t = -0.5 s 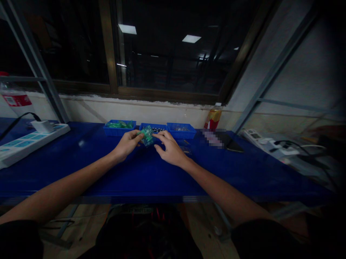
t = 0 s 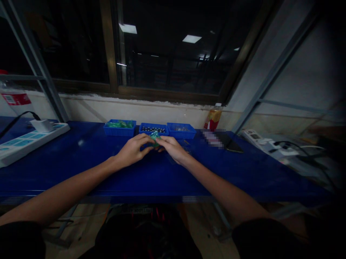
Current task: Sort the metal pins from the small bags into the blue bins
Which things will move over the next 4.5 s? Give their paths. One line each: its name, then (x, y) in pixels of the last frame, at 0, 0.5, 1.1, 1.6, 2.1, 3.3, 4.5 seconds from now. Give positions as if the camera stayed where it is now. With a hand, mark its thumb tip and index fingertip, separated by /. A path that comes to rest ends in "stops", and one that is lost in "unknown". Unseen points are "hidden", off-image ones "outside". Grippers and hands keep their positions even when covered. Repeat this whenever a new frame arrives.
small green plastic bag: (155, 140) (151, 141) (147, 137) (155, 143) (152, 138) (110, 116) hidden
left hand: (153, 148)/(157, 145) (144, 131)/(149, 142) (146, 138)/(148, 136) (152, 149)/(156, 145) (146, 132)/(149, 143) (105, 117)/(104, 115) unknown
right hand: (155, 138)/(152, 142) (155, 145)/(149, 139) (155, 143)/(154, 141) (158, 142)/(156, 146) (159, 140)/(152, 138) (157, 144)/(152, 141) (166, 144)/(161, 141)

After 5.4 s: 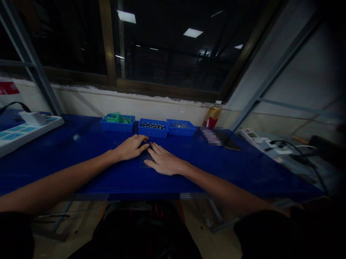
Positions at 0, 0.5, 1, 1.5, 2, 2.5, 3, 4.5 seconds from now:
small clear bag of metal pins: hidden (143, 145) (146, 140) (151, 138) (147, 136) (146, 137) (149, 139) (149, 137)
small clear bag of metal pins: (146, 163) (142, 154) (146, 153) stops
left hand: (148, 145)/(150, 140) (139, 144)/(141, 140) (144, 137)/(142, 144) (146, 144)/(152, 135) (144, 136)/(146, 135) (142, 137)/(147, 134) (148, 137)/(147, 141) (146, 136)/(146, 136)
right hand: (145, 161)/(147, 147) (142, 150)/(142, 148) (148, 140)/(145, 137) (153, 135)/(154, 133) (151, 138)/(147, 137) (151, 136)/(149, 139) (151, 137)/(150, 138) (151, 134)/(151, 142)

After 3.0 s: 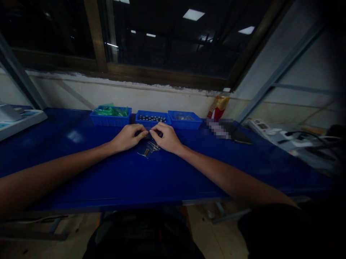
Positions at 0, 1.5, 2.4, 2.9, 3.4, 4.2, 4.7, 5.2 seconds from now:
left hand: (147, 131)/(146, 135) (144, 129)/(145, 130) (144, 125)/(141, 137) (146, 135)/(148, 125) (143, 126)/(142, 129) (140, 126)/(143, 125) (145, 131)/(149, 127) (143, 129)/(143, 131)

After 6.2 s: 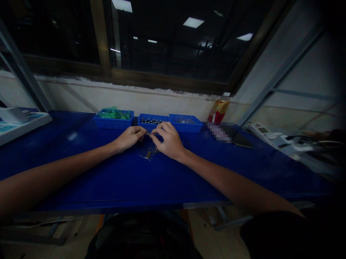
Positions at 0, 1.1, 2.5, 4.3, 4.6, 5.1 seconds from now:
small clear bag of metal pins: (149, 135) (151, 131) (165, 119) (203, 115) (197, 117) (189, 120)
small clear bag of metal pins: (152, 150) (152, 150) (152, 150) (155, 143) (155, 141) (151, 133)
left hand: (146, 132)/(146, 135) (146, 131)/(147, 132) (153, 146)/(156, 143) (155, 149)/(155, 139) (153, 147)/(154, 138) (146, 132)/(149, 127)
right hand: (152, 135)/(152, 135) (156, 130)/(154, 135) (169, 122)/(167, 117) (204, 111)/(203, 112) (195, 113)/(197, 112) (195, 111)/(194, 110)

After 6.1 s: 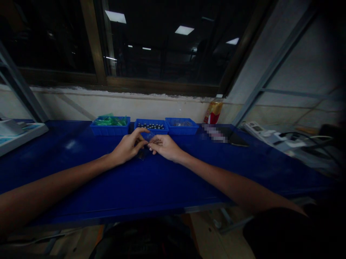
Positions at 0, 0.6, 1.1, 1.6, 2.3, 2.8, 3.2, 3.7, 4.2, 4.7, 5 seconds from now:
left hand: (146, 143)/(148, 133) (144, 144)/(149, 139) (146, 135)/(144, 149) (145, 143)/(149, 139) (140, 147)/(150, 141) (140, 145)/(149, 144) (145, 137)/(145, 144) (145, 137)/(145, 142) (147, 142)/(145, 147) (144, 134)/(142, 143) (146, 137)/(143, 150)
right hand: (148, 145)/(149, 146) (147, 146)/(147, 147) (154, 142)/(150, 145) (152, 132)/(153, 145) (155, 137)/(151, 136) (152, 141)/(146, 137) (152, 145)/(142, 137) (152, 144)/(142, 137) (150, 140)/(151, 136) (157, 136)/(156, 137) (152, 143)/(150, 145)

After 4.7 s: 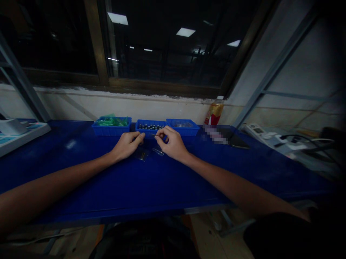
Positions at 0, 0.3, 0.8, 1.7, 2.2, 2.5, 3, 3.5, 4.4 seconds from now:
small clear bag of metal pins: (150, 138) (148, 143) (149, 144) (150, 142) (149, 141) (149, 141) (151, 145) (147, 144) (151, 146)
left hand: (145, 134)/(143, 144) (147, 138)/(144, 150) (148, 143)/(144, 151) (149, 142)/(148, 144) (147, 140)/(147, 141) (146, 137)/(146, 140) (145, 133)/(146, 149) (145, 143)/(145, 145) (149, 145)/(148, 144)
right hand: (158, 137)/(157, 138) (153, 144)/(151, 146) (153, 145)/(152, 147) (155, 142)/(151, 144) (152, 141)/(153, 142) (153, 141)/(154, 144) (159, 142)/(154, 144) (152, 145)/(146, 144) (152, 142)/(153, 146)

